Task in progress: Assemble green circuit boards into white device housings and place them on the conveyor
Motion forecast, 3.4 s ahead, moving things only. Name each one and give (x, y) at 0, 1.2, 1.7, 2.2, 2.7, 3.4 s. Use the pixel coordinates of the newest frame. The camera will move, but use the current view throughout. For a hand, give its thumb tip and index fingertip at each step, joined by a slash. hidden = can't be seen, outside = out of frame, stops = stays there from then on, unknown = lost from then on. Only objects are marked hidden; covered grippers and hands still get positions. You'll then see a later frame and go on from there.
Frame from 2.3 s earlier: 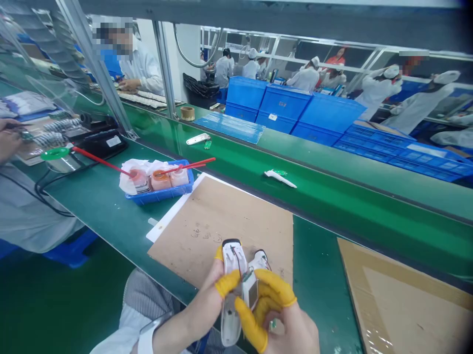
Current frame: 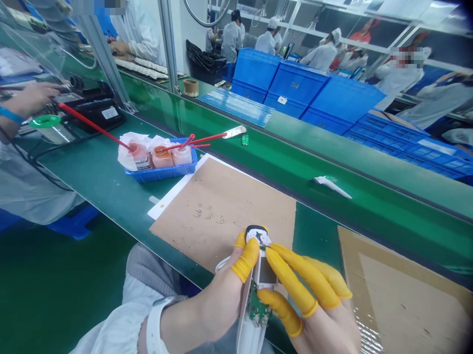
white housing with green circuit board: (256, 290) (273, 262) (408, 143) (399, 209) stops
white housing with green circuit board: (222, 265) (222, 265) (222, 265) (222, 265) (222, 265) (253, 267)
white housing with green circuit board: (333, 186) (333, 186) (333, 186) (389, 184) (365, 180) (258, 202)
white housing with green circuit board: (234, 132) (234, 132) (234, 132) (288, 140) (222, 188) (214, 191)
left hand: (258, 237)/(274, 242) (289, 237)/(298, 244) (289, 162)/(284, 155) (273, 149)/(267, 150) (213, 197)/(210, 190) (256, 263)/(257, 267)
right hand: (268, 287)/(276, 259) (276, 267)/(267, 235) (297, 175)/(297, 178) (370, 191)/(378, 187) (350, 196)/(358, 203) (295, 247)/(270, 258)

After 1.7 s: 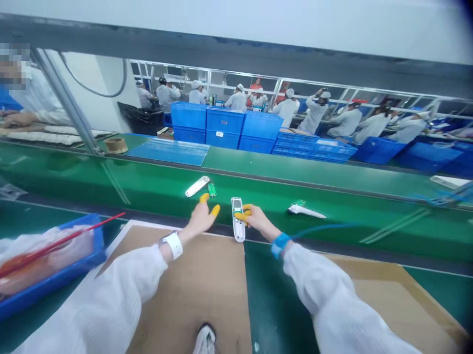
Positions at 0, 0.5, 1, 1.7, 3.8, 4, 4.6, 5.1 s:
white housing with green circuit board: (205, 341) (205, 341) (205, 341) outside outside outside hidden hidden
white housing with green circuit board: (306, 210) (303, 208) (277, 210) (195, 271) stops
white housing with green circuit board: (197, 186) (206, 188) (139, 277) (128, 286) stops
left hand: (219, 205)/(215, 197) (207, 191)/(204, 192) (124, 300)/(129, 281) outside unknown
right hand: (235, 213)/(236, 214) (298, 203)/(302, 197) (280, 222)/(289, 226) outside unknown

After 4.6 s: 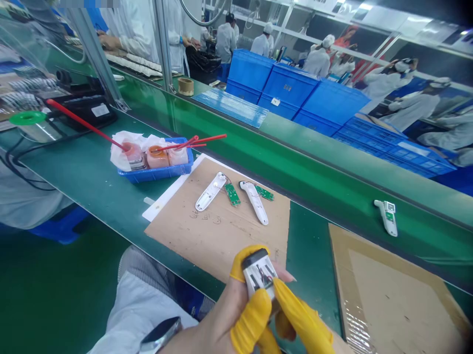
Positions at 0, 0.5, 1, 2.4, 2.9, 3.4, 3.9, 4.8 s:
white housing with green circuit board: (260, 285) (254, 302) (258, 304) (253, 286) (258, 270) (289, 207) (290, 167) (303, 166)
white housing with green circuit board: (254, 203) (254, 203) (254, 203) (254, 203) (254, 203) (254, 203) (254, 206) (167, 236)
pair of red-handled brushes: (192, 143) (192, 143) (192, 143) (192, 143) (192, 143) (192, 143) (192, 143) (178, 133)
left hand: (256, 287)/(282, 276) (258, 258)/(276, 258) (268, 249)/(286, 252) (259, 243)/(265, 248) (265, 252)/(269, 263) (251, 210)/(249, 217) (252, 197)/(251, 202) (170, 215)/(182, 217)

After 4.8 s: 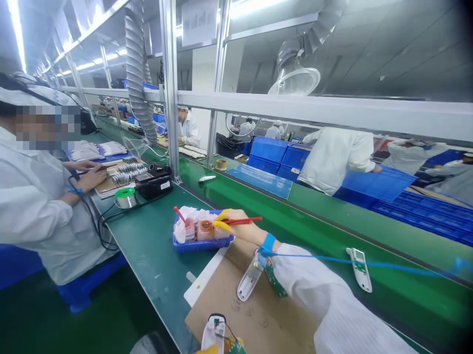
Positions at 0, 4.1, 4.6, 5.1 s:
white housing with green circuit board: (214, 336) outside hidden hidden
pair of red-handled brushes: (236, 222) outside (229, 206) (228, 223)
left hand: (219, 304)/(227, 308) outside unknown
right hand: (212, 222)/(216, 223) outside (209, 218)/(213, 218) (237, 257)/(234, 243)

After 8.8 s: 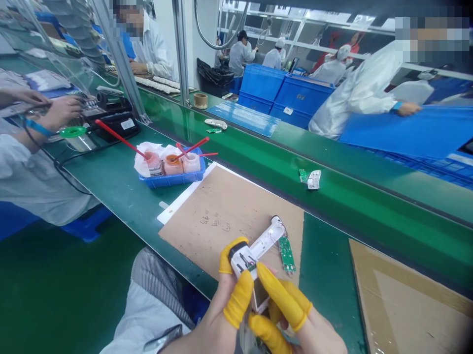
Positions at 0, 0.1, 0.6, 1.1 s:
white housing with green circuit board: (248, 290) (248, 294) (255, 307) (256, 310)
left hand: (233, 265)/(260, 265) (237, 261)/(265, 264) (250, 255)/(275, 268) (245, 260)/(265, 260)
right hand: (253, 318)/(253, 271) (260, 312)/(254, 270) (269, 316)/(258, 284) (265, 305)/(258, 276)

